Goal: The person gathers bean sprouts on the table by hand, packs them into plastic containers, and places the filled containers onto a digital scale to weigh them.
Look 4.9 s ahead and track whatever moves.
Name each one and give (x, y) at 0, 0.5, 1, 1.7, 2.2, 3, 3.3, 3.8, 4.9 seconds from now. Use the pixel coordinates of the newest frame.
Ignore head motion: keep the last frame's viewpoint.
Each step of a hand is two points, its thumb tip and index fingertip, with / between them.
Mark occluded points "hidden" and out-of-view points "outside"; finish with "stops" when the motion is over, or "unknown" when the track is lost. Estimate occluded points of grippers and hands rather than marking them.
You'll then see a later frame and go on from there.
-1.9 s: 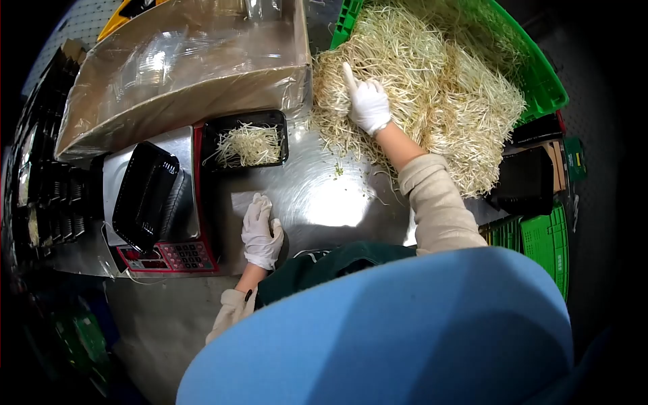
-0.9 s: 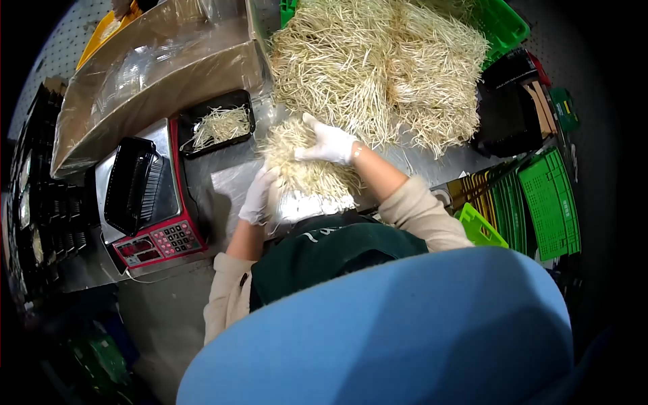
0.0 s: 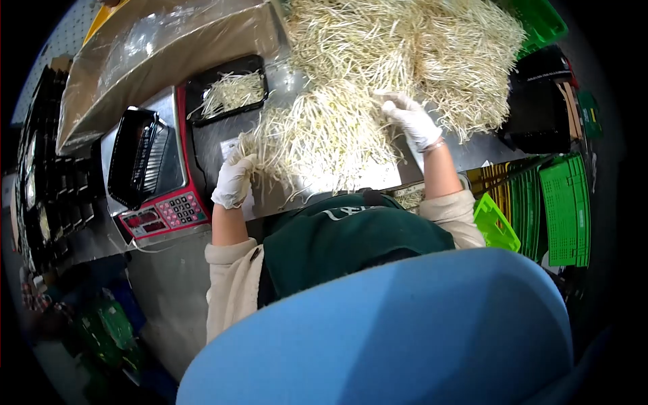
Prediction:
large bunch of bean sprouts: (319, 140) (303, 141) (322, 135) (317, 142) (296, 148) (294, 154) (300, 151) (310, 144) (308, 150)
left hand: (251, 157)/(253, 142) (258, 188)/(217, 169) (270, 167)/(244, 142) (262, 147)/(244, 128) (247, 165)/(219, 153) (245, 159)/(238, 144) (253, 153)/(246, 138) (242, 161)/(236, 144) (245, 161)/(239, 148)
right hand: (383, 106)/(375, 94) (338, 178)/(340, 129) (288, 186)/(276, 147) (289, 163)/(288, 130) (346, 120)/(345, 98) (348, 103)/(352, 82) (306, 147)/(305, 115) (368, 105)/(366, 93) (323, 148)/(320, 123)

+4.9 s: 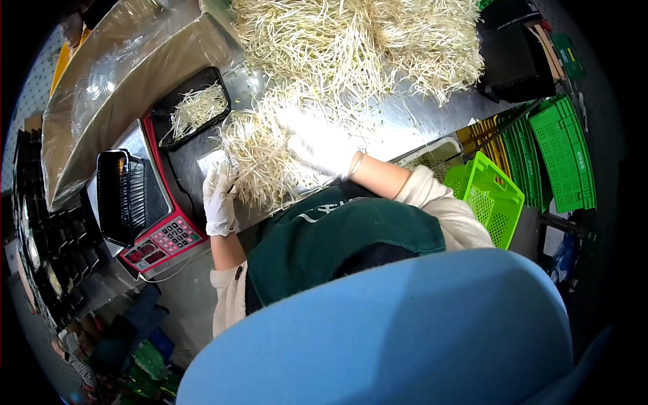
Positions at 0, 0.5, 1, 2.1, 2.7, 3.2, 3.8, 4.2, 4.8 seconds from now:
large bunch of bean sprouts: (281, 148) (284, 144) (286, 144) (286, 144) (286, 144) (284, 141) (289, 136) (285, 141) (287, 145)
left hand: (223, 174)/(216, 161) (222, 173)/(217, 161) (220, 178)/(216, 166) (230, 172)/(225, 157) (225, 182)/(220, 170) (262, 156)/(220, 135) (268, 174)/(233, 146) (244, 177)/(222, 155) (309, 165)/(298, 127)
right hand: (295, 143)/(286, 118) (340, 106)/(328, 98) (419, 134)/(419, 128) (347, 135)/(350, 112) (418, 123)/(431, 124) (318, 125)/(313, 111) (343, 142)/(333, 104) (331, 117)/(326, 97) (395, 174)/(398, 163)

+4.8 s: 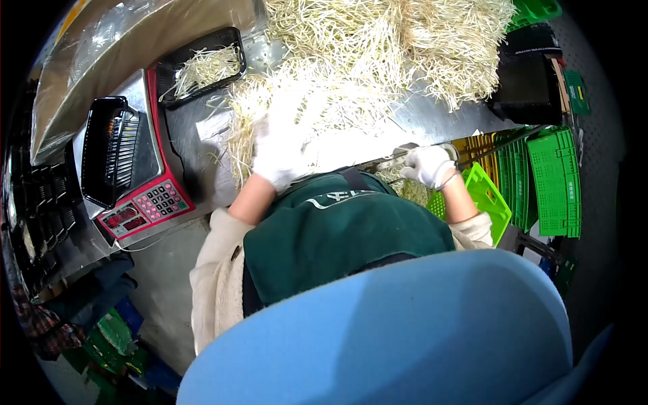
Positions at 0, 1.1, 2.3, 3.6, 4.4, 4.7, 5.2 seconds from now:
black plastic tray: (107, 152) (107, 152) (107, 152) (106, 152) (320, 116) (313, 117) (175, 135)
large bunch of bean sprouts: (299, 119) (276, 117) (313, 84) (367, 77) (384, 93) (310, 118) (178, 135)
left hand: (319, 143)/(316, 102) (230, 127)/(229, 108) (288, 85)/(289, 66) (102, 179)/(83, 188) (282, 137)/(298, 89) (275, 137)/(275, 92) (148, 184)/(123, 159)
right hand: (400, 168)/(404, 158) (312, 77)/(312, 63) (329, 100)/(324, 56) (383, 73)/(361, 45) (411, 94)/(371, 46) (332, 140)/(313, 79) (375, 148)/(397, 97)

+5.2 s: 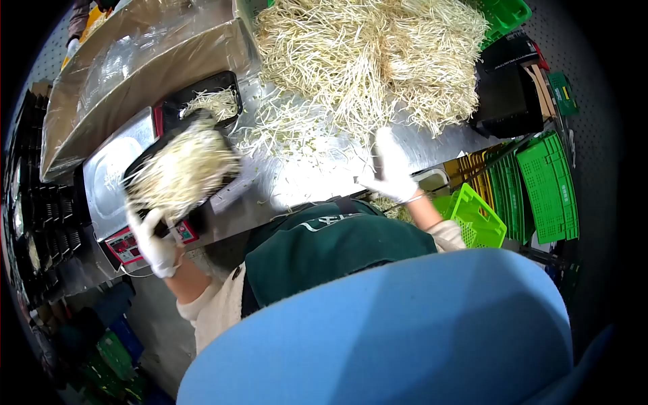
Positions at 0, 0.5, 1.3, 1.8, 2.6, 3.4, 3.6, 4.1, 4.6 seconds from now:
black plastic tray: (182, 170) (122, 185) stops
large bunch of bean sprouts: (184, 170) (120, 186) stops
small bunch of bean sprouts: hidden hidden (326, 63) (283, 135) (269, 151) (283, 141) (284, 133) (283, 136) (279, 135)
left hand: (158, 212)/(135, 188) (101, 239)/(78, 243) (240, 173)/(201, 160) (266, 138)/(269, 132) (196, 232)/(189, 214) (280, 138)/(274, 118) (257, 140)/(257, 132) (240, 151)/(232, 136) (254, 117)/(273, 121)
right hand: (360, 179)/(378, 130) (395, 117)/(378, 75) (341, 68)/(332, 61) (293, 137)/(290, 114) (334, 154)/(312, 144) (282, 149)/(279, 117) (305, 114)/(297, 92) (318, 115)/(315, 90) (264, 151)/(261, 96)

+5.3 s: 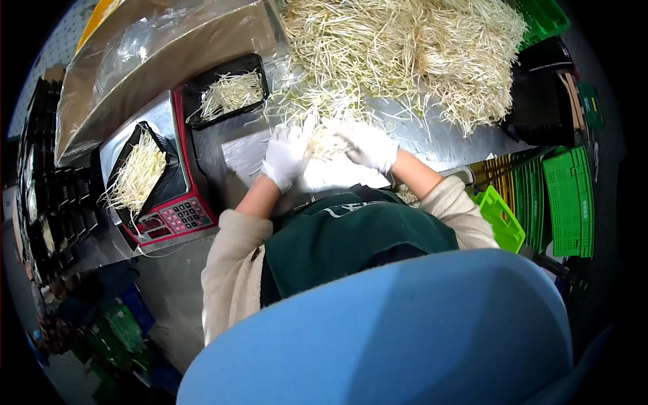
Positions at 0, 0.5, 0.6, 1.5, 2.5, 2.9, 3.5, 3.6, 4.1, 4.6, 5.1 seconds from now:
black plastic tray: (137, 171) (137, 171) (137, 171) (137, 171) (137, 171) (137, 171) (137, 171) (137, 171) (143, 169) (139, 190) (139, 186)
large bunch of bean sprouts: (137, 173) (137, 173) (137, 173) (137, 173) (137, 173) (137, 173) (137, 173) (137, 173) (147, 165) hidden hidden
small bunch of bean sprouts: (324, 137) (325, 97) (335, 99) (321, 152) (346, 125) (325, 146) (357, 114) (364, 110) (339, 108) (151, 173) (157, 172)
left hand: (312, 152)/(309, 121) (309, 106)/(300, 79) (309, 109)/(305, 86) (303, 185)/(320, 157) (279, 168)/(278, 136) (290, 186)/(294, 158) (251, 185)/(251, 168) (195, 194)/(188, 177) (132, 206)/(120, 188) (94, 193)/(99, 170) (128, 220)/(106, 186)
right hand: (349, 156)/(332, 122) (344, 110)/(345, 76) (361, 106)/(347, 82) (349, 155)/(328, 123) (384, 126)/(368, 98) (351, 158)/(344, 104) (378, 110)/(341, 91) (391, 99)/(350, 83) (378, 101)/(325, 83) (144, 199)/(113, 174) (151, 199)/(121, 156)

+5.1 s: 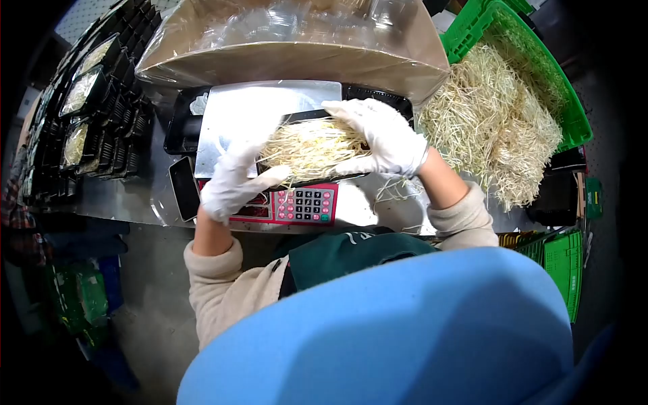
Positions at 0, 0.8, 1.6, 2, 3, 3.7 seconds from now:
black plastic tray: (312, 148) (313, 148) (309, 144) (329, 130) (319, 135) (319, 135)
small bunch of bean sprouts: (309, 148) (324, 149) (320, 145) (331, 131) (321, 133) (321, 133)
left hand: (286, 174)/(277, 122) (330, 172)/(321, 113) (319, 161)/(322, 115) (403, 154)/(416, 111) (442, 155)/(448, 124) (463, 134)/(463, 99)
right hand: (342, 168)/(331, 108) (414, 111)/(409, 109) (445, 186)/(470, 168) (442, 166)/(467, 140) (466, 130)/(474, 106) (478, 130)/(478, 112)

